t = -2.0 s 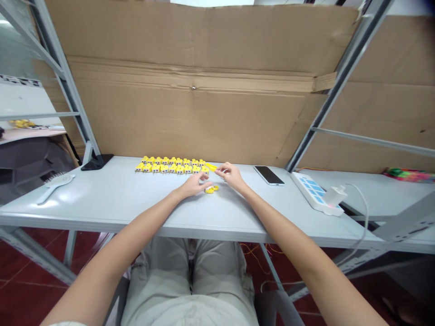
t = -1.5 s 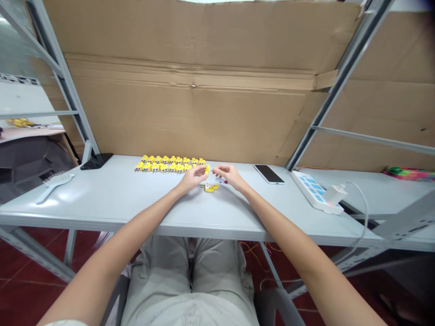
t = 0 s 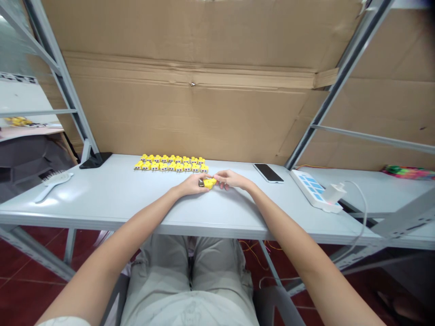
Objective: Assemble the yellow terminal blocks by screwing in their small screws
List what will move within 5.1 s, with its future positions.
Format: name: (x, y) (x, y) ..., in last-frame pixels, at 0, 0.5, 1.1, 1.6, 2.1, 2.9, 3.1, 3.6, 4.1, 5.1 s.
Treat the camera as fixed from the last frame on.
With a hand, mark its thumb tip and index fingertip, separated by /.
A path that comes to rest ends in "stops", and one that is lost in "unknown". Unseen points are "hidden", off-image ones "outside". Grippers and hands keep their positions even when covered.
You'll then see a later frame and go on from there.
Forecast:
small purple-handled screwdriver: (221, 180) (221, 180) (221, 180) (229, 171) (224, 166) (222, 165) (224, 164) (221, 166) stops
left hand: (209, 190)/(213, 179) (210, 175)/(209, 171) (210, 185)/(208, 180) (210, 189)/(209, 184) stops
right hand: (211, 179)/(213, 183) (211, 173)/(211, 175) (216, 171)/(219, 175) (224, 172)/(226, 169) (223, 160)/(227, 155) (221, 162)/(227, 157) (227, 157)/(233, 153) (224, 158)/(230, 155) (222, 159)/(228, 157) (221, 160)/(227, 157)

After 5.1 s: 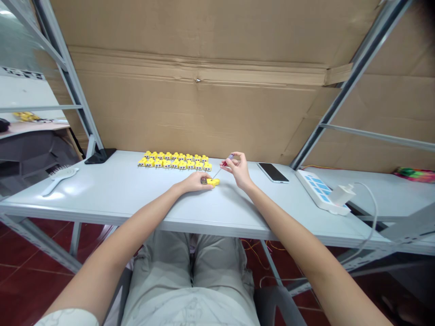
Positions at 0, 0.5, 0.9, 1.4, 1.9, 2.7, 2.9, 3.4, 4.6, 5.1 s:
yellow terminal block body: (212, 182) (217, 187) (217, 188) (217, 188) (217, 188) (218, 188) (219, 188) (214, 174) (211, 169) (211, 180)
small purple-handled screwdriver: (224, 165) (221, 167) (220, 168) (219, 168) (220, 168) (219, 169) (221, 168) (237, 159) (224, 166) (227, 163)
left hand: (214, 188)/(213, 183) (218, 193)/(217, 187) (216, 193)/(216, 189) (215, 193)/(216, 189) (214, 193)/(216, 189) (215, 193)/(217, 188) (215, 193)/(218, 188) (214, 178)/(214, 179) (213, 174)/(211, 167) (214, 188)/(212, 177)
right hand: (225, 158)/(232, 155) (220, 160)/(221, 152) (217, 161)/(219, 154) (218, 159)/(221, 155) (217, 160)/(223, 155) (217, 161)/(222, 154) (218, 161)/(225, 154) (229, 156)/(225, 157) (212, 172)/(212, 169) (228, 157)/(233, 143)

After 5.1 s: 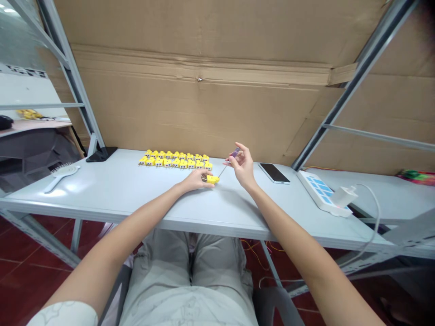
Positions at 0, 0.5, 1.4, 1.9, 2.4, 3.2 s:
yellow terminal block body: (211, 179) (214, 185) (217, 188) (218, 188) (218, 187) (213, 182)
small purple-handled screwdriver: (228, 163) (220, 167) (220, 168) (220, 168) (219, 168) (237, 173)
left hand: (214, 187)/(213, 177) (215, 190)/(217, 184) (216, 194)/(220, 188) (217, 195)/(220, 188) (219, 194)/(218, 188) (215, 188)/(213, 182)
right hand: (229, 156)/(234, 143) (219, 162)/(223, 150) (218, 162)/(222, 153) (219, 160)/(222, 154) (218, 160)/(219, 153) (233, 176)/(235, 174)

